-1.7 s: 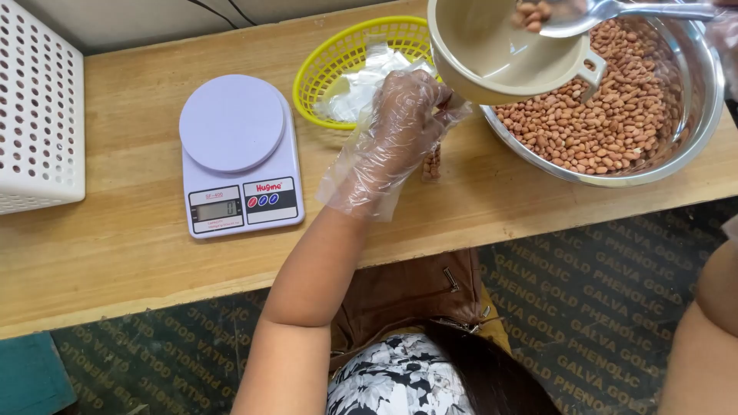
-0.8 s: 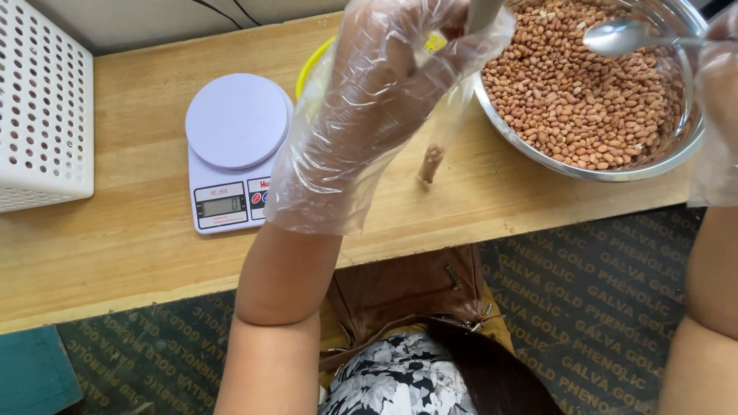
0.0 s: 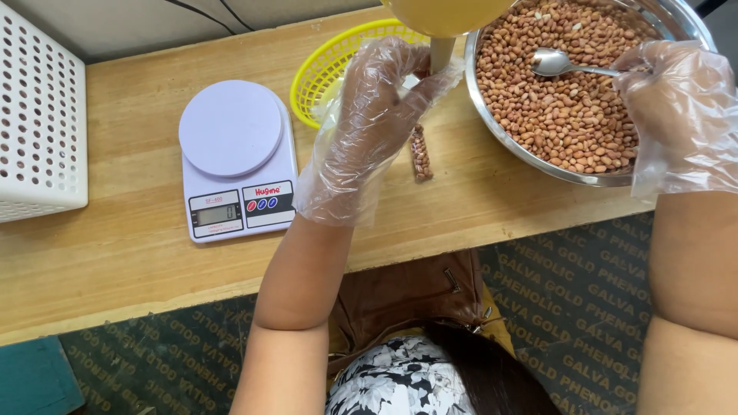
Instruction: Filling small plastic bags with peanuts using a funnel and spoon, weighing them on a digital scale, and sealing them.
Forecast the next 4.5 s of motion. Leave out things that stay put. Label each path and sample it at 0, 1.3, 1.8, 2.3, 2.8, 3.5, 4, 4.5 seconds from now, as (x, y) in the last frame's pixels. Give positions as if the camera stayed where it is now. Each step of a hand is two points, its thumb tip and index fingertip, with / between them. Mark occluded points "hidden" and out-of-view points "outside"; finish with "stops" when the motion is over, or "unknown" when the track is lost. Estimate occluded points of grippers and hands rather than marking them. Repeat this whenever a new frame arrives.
beige plastic funnel: (446, 14) (503, 37) (480, 19) (459, 18) (452, 26) (493, 49) (473, 28) (483, 25)
metal spoon: (577, 67) hidden hidden (595, 55) (608, 55) hidden hidden (641, 32)
narrow clear bag of peanuts: (419, 148) (421, 162) (433, 159) (425, 153) (419, 152) (421, 160) (425, 155) (437, 156)
left hand: (448, 70)/(442, 67) (461, 95)/(441, 111) (496, 24)/(471, 46) (464, 64)/(451, 68) (444, 83)/(438, 84) (445, 108)/(426, 121) (461, 77)/(436, 94) (496, 47)/(490, 53)

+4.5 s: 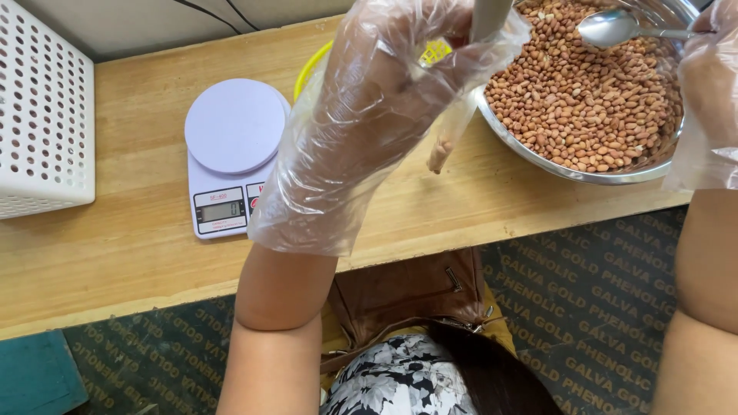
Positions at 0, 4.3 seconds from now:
beige plastic funnel: (490, 16) (588, 20)
metal spoon: (646, 31) (577, 91)
narrow clear bag of peanuts: (444, 145) (423, 123)
left hand: (503, 37)/(496, 44) (435, 2)/(432, 13)
right hand: (698, 30)/(694, 30) (624, 26)/(646, 23)

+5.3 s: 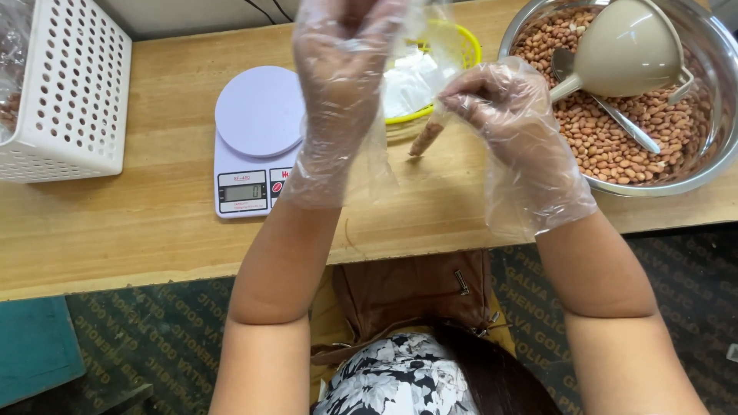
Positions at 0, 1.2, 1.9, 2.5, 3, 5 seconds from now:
narrow clear bag of peanuts: (429, 131) (291, 76) (265, 98) (263, 107) (263, 107) (389, 155)
left hand: (411, 3)/outside (238, 9)/(225, 11) (172, 59)/(181, 57) (181, 95)/(181, 94) (177, 93)/(170, 92) (365, 28)/(349, 26)
right hand: (442, 101)/(453, 94) (347, 142)/(344, 143) (361, 127)/(359, 128) (379, 109)/(375, 111) (377, 109)/(374, 108) (365, 87)/(370, 84)

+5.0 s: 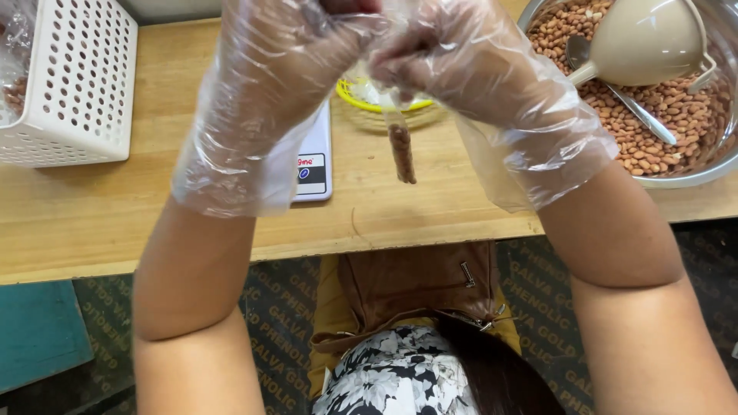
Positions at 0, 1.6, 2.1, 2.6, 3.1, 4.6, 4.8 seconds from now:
narrow clear bag of peanuts: (400, 144) (430, 192) (453, 114) (474, 141) (471, 93) (425, 178) (424, 180)
left hand: (381, 9)/(365, 6) (454, 179)/(449, 177) (437, 108)/(428, 142) (456, 149)/(456, 150) (485, 66)/(485, 56) (438, 167)/(432, 156) (433, 161)/(426, 151)
right hand: (378, 72)/(383, 69) (516, 108)/(515, 104) (509, 131)/(510, 125) (547, 130)/(522, 133) (459, 120)/(442, 150) (453, 138)/(448, 128) (441, 169)/(438, 138)

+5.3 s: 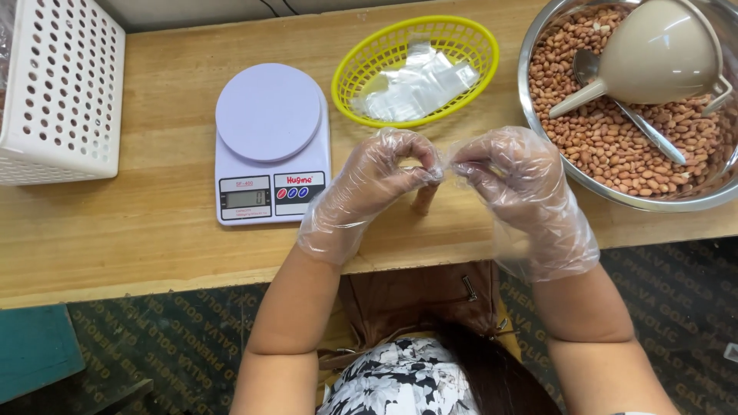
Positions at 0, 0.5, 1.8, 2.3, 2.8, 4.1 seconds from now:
narrow clear bag of peanuts: (427, 196) (431, 195) (436, 172) (444, 173) (444, 159) (443, 165)
left hand: (441, 183)/(438, 172) (445, 179)/(437, 169) (433, 159)/(418, 154) (437, 161)/(428, 163) (447, 171)/(424, 154) (443, 171)/(430, 160)
right hand: (460, 160)/(457, 157) (457, 169)/(459, 152) (437, 168)/(445, 155) (448, 167)/(448, 158) (452, 149)/(455, 146) (485, 148)/(493, 108)

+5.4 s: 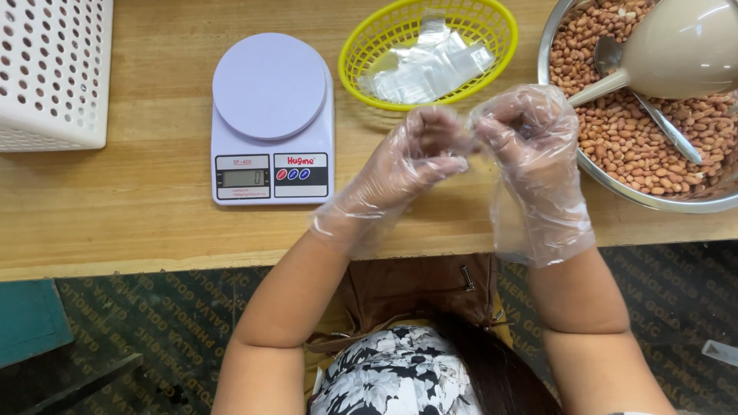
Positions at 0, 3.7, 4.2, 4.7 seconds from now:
left hand: (458, 159)/(455, 129) (306, 18)/(318, 12) (438, 74)/(444, 72) (436, 65)/(438, 60)
right hand: (469, 113)/(484, 120) (611, 94)/(609, 94) (556, 69)/(553, 61) (468, 50)/(467, 35)

